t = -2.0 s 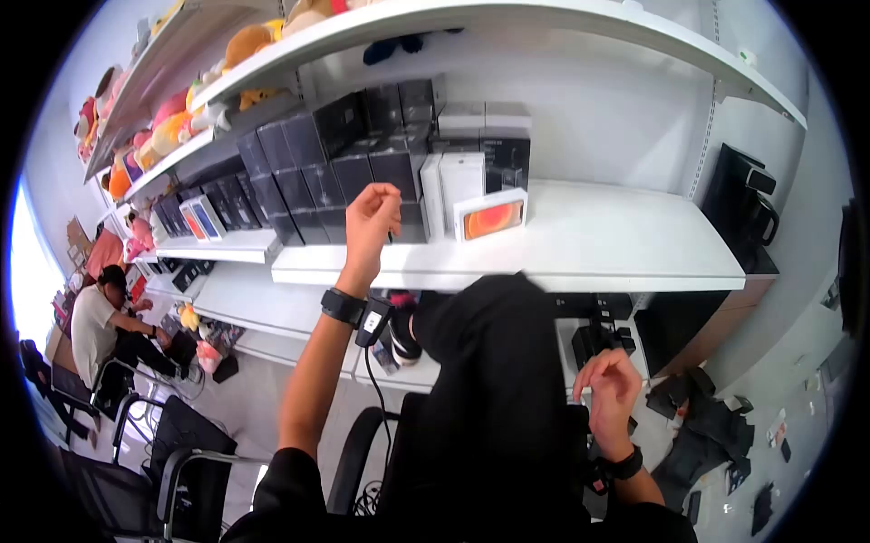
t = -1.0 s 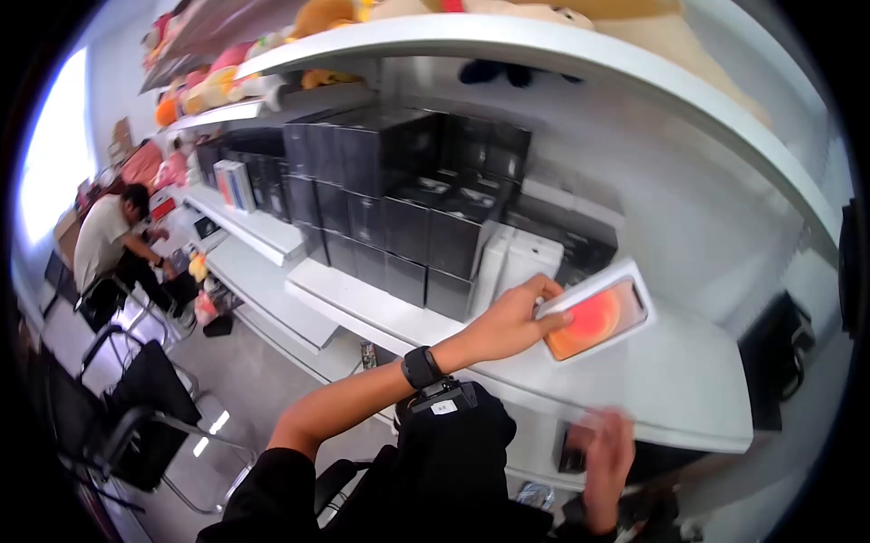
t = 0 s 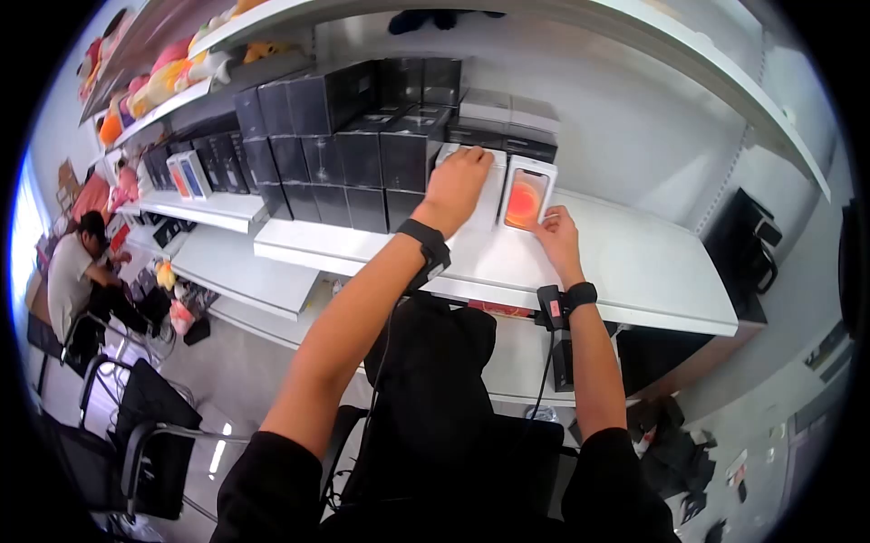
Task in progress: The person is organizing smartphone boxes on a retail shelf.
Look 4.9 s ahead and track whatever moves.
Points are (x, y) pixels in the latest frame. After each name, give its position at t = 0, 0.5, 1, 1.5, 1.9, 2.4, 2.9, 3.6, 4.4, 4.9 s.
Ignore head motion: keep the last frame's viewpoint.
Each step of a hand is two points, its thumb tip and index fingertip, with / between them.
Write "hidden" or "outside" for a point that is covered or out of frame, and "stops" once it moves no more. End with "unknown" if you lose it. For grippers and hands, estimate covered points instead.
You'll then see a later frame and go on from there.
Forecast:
white iPhone box with orange screen picture: (526, 195) (521, 193) (522, 194) (527, 179) (532, 167) stops
white iPhone box with blue screen picture: (489, 190) (486, 198) (489, 202) (524, 194) (510, 202) (514, 203) (514, 202) (515, 202) (519, 199) (522, 192)
left hand: (473, 190)/(488, 160) (475, 178)/(494, 157) (478, 193)/(495, 169) (522, 168)/(514, 146) (515, 188)/(522, 162) (519, 208)/(539, 172) (641, 238)/(673, 243) (519, 435)/(517, 436) (477, 472)/(497, 467) (473, 493)/(488, 493)
right hand: (529, 223)/(545, 216) (529, 223)/(541, 205) (532, 219)/(543, 208) (553, 205)/(545, 205) (528, 221)/(544, 197) (522, 223)/(529, 209) (526, 216)/(528, 202) stops

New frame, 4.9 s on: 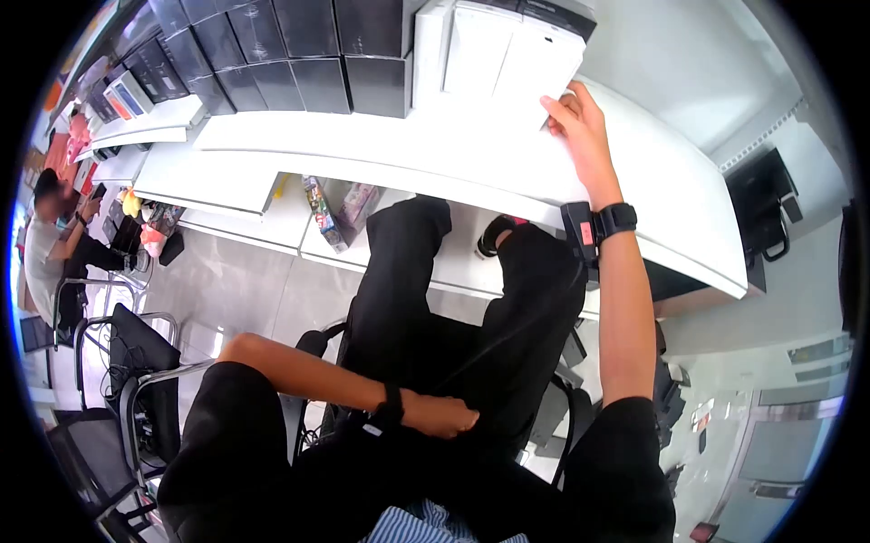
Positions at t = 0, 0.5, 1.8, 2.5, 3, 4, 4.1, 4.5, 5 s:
left hand: (454, 431)/(470, 430) (458, 425)/(458, 423) (476, 263)/(478, 253) (483, 251)/(485, 263) (474, 268)/(490, 275) (476, 276)/(497, 282) stops

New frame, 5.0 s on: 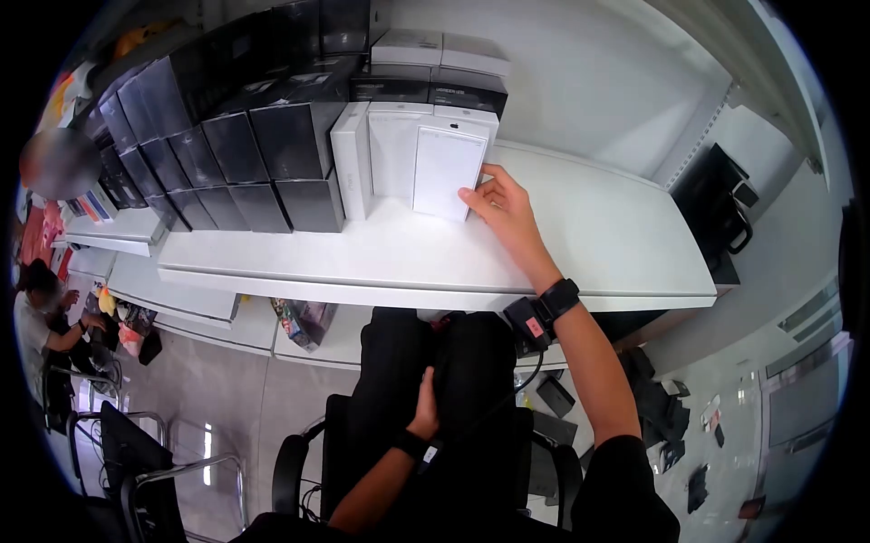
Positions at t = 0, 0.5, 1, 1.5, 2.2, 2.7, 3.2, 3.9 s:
white iPhone box with blue screen picture: (449, 170) (450, 170) (450, 171) (449, 171) (484, 169) (569, 190) (517, 168) (517, 166)
right hand: (461, 194)/(470, 175) (461, 194)/(471, 176) (460, 194)/(470, 175) (461, 193)/(470, 176) (499, 186)/(503, 168) (556, 186)/(580, 185) (498, 196)/(545, 163) (495, 194)/(528, 170)

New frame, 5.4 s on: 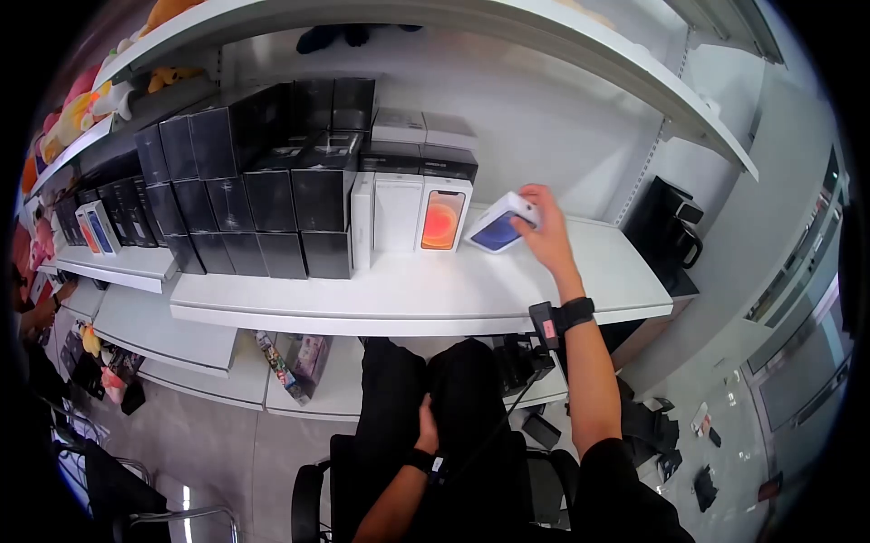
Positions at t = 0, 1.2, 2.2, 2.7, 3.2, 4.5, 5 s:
white iPhone box with orange screen picture: (397, 213) (397, 213) (402, 269) (402, 266) (419, 247) (396, 223) (395, 214)
right hand: (513, 220)/(523, 188) (488, 207)/(507, 175) (408, 298)/(428, 252) (388, 304)/(426, 282) (445, 282)/(442, 224) (420, 216)/(408, 185) (411, 207)/(409, 175)

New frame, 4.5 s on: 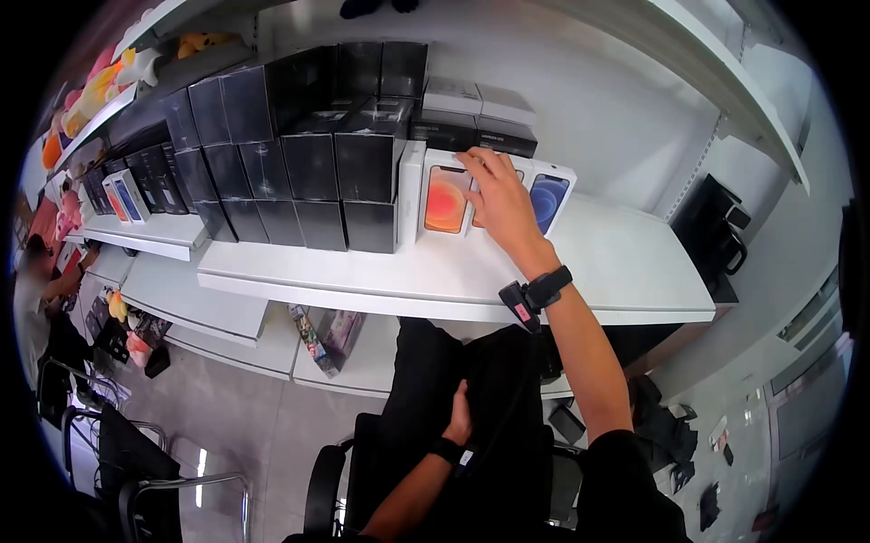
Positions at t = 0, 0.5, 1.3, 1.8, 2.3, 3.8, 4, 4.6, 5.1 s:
white iPhone box with orange screen picture: (409, 194) (409, 194) (423, 203) (453, 218) (516, 211) (580, 212) (570, 213) (566, 209) (564, 207)
right hand: (474, 191)/(463, 157) (464, 181)/(464, 146) (424, 185)/(440, 164) (475, 208)/(475, 172) (548, 228)/(569, 203) (580, 228)/(580, 204) (571, 228)/(567, 208) (565, 224)/(572, 206) (560, 229)/(574, 204)

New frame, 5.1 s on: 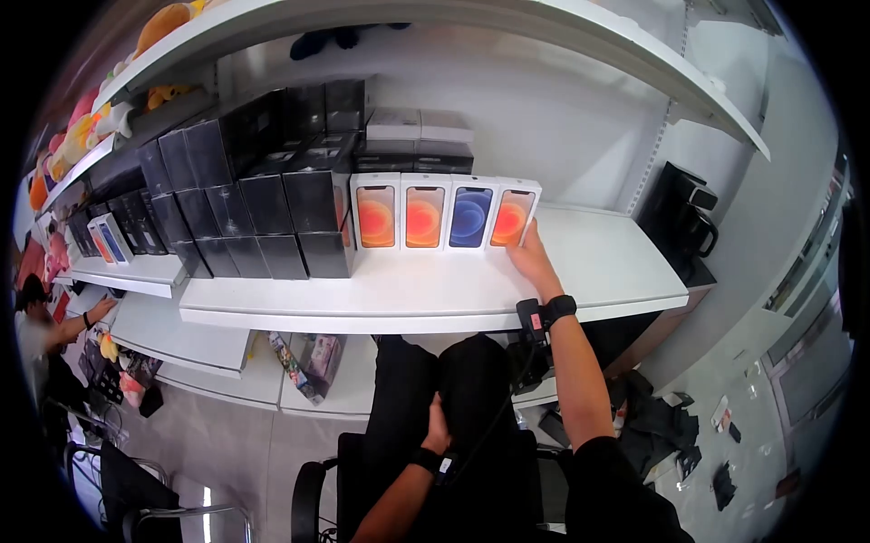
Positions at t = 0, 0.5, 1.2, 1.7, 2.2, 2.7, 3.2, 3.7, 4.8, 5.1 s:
left hand: (439, 389)/(463, 389) (437, 394)/(459, 394) (435, 394)/(459, 391) (437, 387)/(463, 389) (457, 390)/(476, 389) (445, 378)/(436, 375) (414, 296)/(419, 292) (412, 321)/(421, 301) (398, 374)/(417, 366) (402, 380)/(423, 382)

